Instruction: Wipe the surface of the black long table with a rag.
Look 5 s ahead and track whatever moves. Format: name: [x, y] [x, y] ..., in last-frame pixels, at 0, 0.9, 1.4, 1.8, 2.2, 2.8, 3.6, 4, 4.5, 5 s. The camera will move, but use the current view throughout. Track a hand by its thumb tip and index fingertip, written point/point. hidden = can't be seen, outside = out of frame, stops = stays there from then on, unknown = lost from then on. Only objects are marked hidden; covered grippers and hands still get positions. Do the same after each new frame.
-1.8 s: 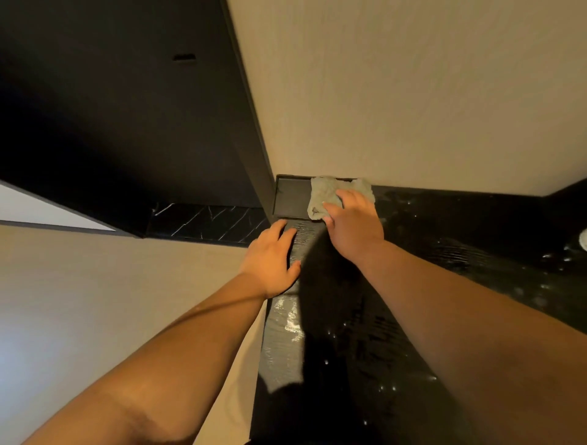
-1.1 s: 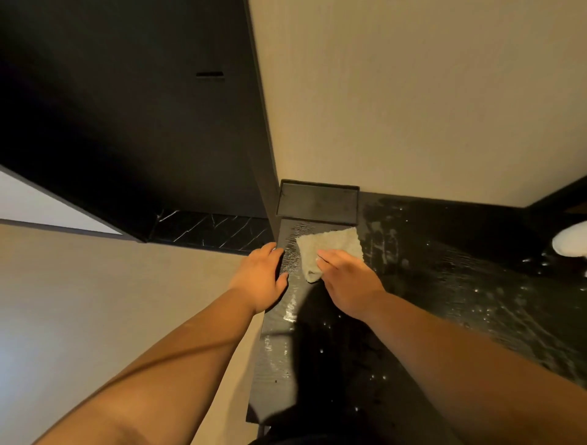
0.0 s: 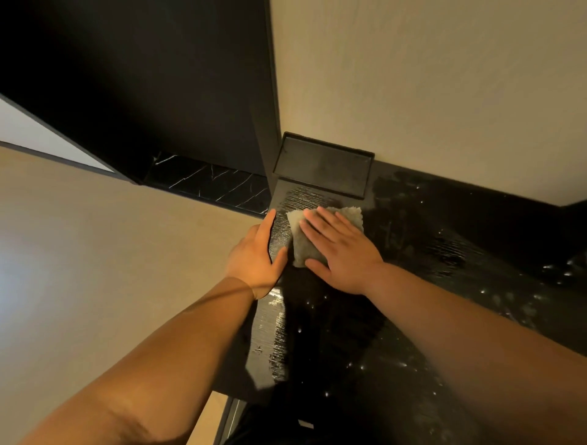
grey-green cleaning rag: [326, 236] [316, 215] [305, 226] [305, 237] [315, 229] [346, 246] [360, 241] [368, 256] [363, 254] [353, 261]
left hand: [287, 249]/[270, 209] [281, 256]/[263, 219] [272, 266]/[260, 235] [272, 266]/[260, 239] [271, 265]/[261, 237] [272, 266]/[264, 238] [277, 265]/[267, 230] stops
right hand: [307, 259]/[305, 220] [290, 233]/[295, 197] [282, 250]/[277, 211] [279, 260]/[276, 219] [289, 250]/[289, 211] [318, 266]/[324, 225] [330, 258]/[335, 219] [339, 274]/[344, 236] [330, 272]/[330, 240] [319, 271]/[327, 237]

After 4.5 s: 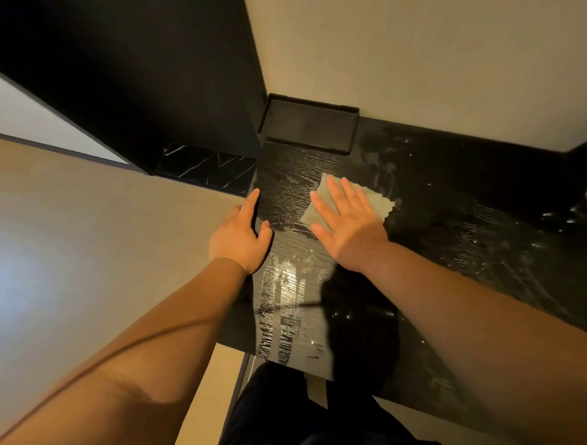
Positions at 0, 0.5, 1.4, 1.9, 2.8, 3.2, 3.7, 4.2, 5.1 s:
grey-green cleaning rag: [348, 207] [338, 214] [307, 251] [291, 245] [279, 182] [278, 197] [282, 241] [261, 288] [255, 289]
left hand: [265, 219]/[253, 187] [265, 219]/[253, 188] [246, 258]/[231, 223] [246, 257]/[229, 224] [234, 265]/[227, 249] [234, 266]/[228, 251] [230, 276]/[230, 255] [212, 314]/[218, 286] [210, 313]/[218, 283]
right hand: [314, 225]/[316, 196] [304, 225]/[312, 193] [278, 266]/[269, 234] [271, 270]/[258, 232] [251, 201]/[252, 168] [253, 209]/[248, 182] [256, 252]/[254, 219] [233, 302]/[233, 264] [223, 303]/[231, 265]

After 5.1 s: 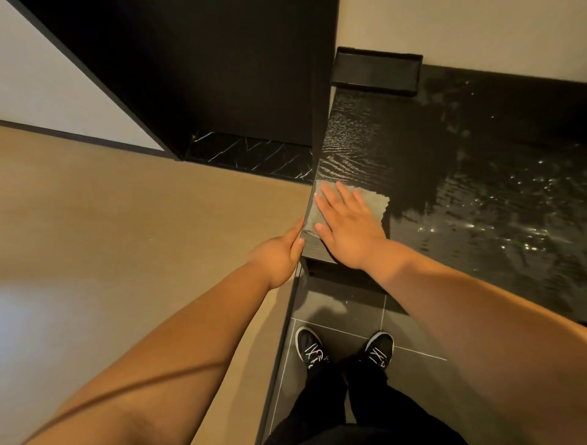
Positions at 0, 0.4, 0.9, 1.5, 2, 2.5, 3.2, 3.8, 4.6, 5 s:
grey-green cleaning rag: [347, 210] [344, 206] [374, 238] [405, 238] [442, 239] [439, 244] [445, 249] [465, 242] [436, 242] [442, 239]
left hand: [301, 238]/[302, 216] [298, 241]/[302, 221] [314, 230]/[314, 200] [325, 231]/[318, 198] [356, 223]/[352, 190] [360, 225]/[351, 192] [358, 225]/[351, 192] [379, 219]/[363, 189] stops
right hand: [319, 223]/[320, 192] [316, 212]/[318, 184] [348, 249]/[348, 218] [379, 246]/[381, 214] [413, 248]/[414, 215] [411, 258]/[411, 219] [412, 255]/[416, 224] [427, 248]/[437, 213] [411, 261]/[401, 226] [416, 253]/[409, 220]

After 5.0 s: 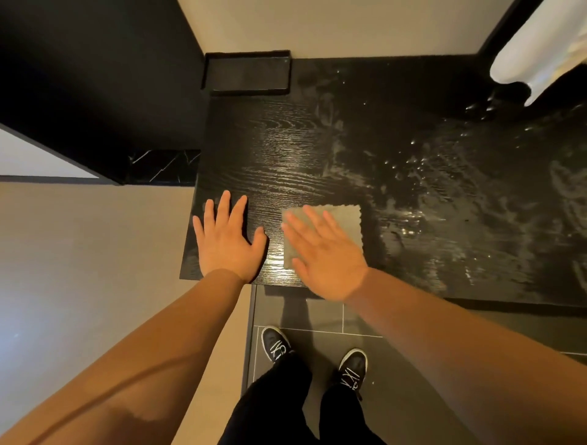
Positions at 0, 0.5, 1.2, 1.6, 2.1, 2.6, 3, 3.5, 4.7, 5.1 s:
grey-green cleaning rag: [322, 237] [337, 221] [320, 229] [331, 199] [332, 175] [346, 155] [358, 143] [360, 136] [326, 109] [325, 99]
left hand: [259, 224]/[241, 197] [258, 225]/[241, 197] [259, 226]/[242, 197] [281, 173]/[269, 144] [284, 164]/[278, 137] [282, 165]/[278, 138] [283, 164]/[279, 138] [285, 147]/[277, 123] [284, 133]/[274, 107] [287, 132]/[275, 107]
right hand: [296, 256]/[290, 222] [304, 237]/[305, 200] [294, 253]/[286, 216] [299, 212]/[303, 178] [301, 190]/[307, 157] [314, 169]/[323, 135] [325, 154]/[339, 123] [327, 144]/[337, 111] [297, 119]/[301, 92] [299, 111]/[300, 79]

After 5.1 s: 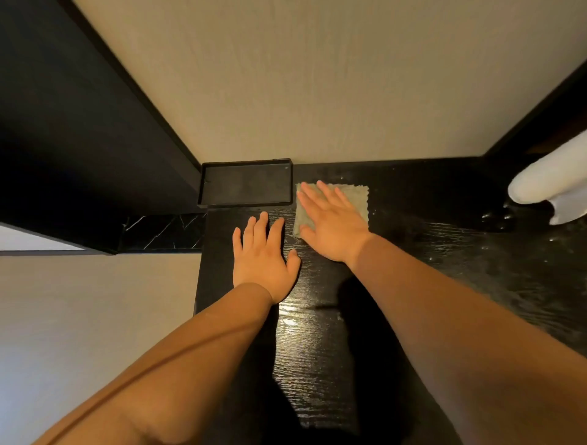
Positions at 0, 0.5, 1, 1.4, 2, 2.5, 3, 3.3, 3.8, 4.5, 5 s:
grey-green cleaning rag: [331, 210] [329, 190] [326, 187] [363, 186] [369, 198] [393, 212] [415, 209] [384, 194] [414, 193] [440, 190] [439, 209]
left hand: [292, 249]/[278, 218] [291, 249]/[274, 217] [290, 249]/[275, 215] [289, 248]/[274, 215] [290, 247]/[275, 216] [290, 244]/[278, 215] [342, 221]/[335, 195] [338, 212]/[333, 186] stops
right hand: [304, 224]/[302, 189] [302, 204]/[302, 171] [300, 203]/[300, 170] [333, 193]/[341, 162] [337, 205]/[348, 173] [359, 218]/[371, 186] [383, 215]/[395, 182] [358, 205]/[355, 174] [384, 200]/[389, 169] [409, 197]/[415, 164] [409, 217]/[410, 182]

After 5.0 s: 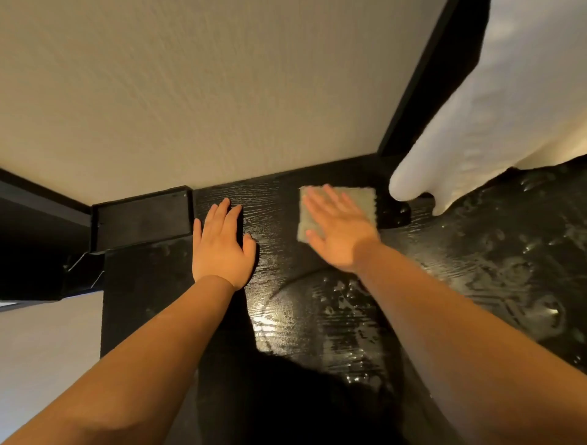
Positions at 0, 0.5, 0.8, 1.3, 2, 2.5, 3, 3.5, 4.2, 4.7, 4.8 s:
grey-green cleaning rag: [337, 215] [323, 241] [361, 230] [376, 251] [325, 294] [349, 304] [386, 326] [395, 347] [365, 405] [390, 415] [341, 437]
left hand: [245, 233]/[236, 205] [246, 233]/[235, 206] [250, 232]/[238, 205] [269, 290]/[259, 254] [271, 291]/[260, 253] [269, 289]/[260, 253] [271, 315]/[259, 278] [272, 321]/[260, 281] [283, 402]/[270, 354] [285, 407]/[271, 360] [285, 406]/[271, 361]
right hand: [308, 228]/[307, 191] [292, 257]/[293, 220] [325, 235]/[341, 201] [339, 256]/[355, 221] [292, 314]/[299, 274] [314, 324]/[323, 281] [346, 331]/[355, 281] [358, 353]/[367, 306] [323, 413]/[328, 357] [350, 430]/[348, 367] outside/[300, 397]

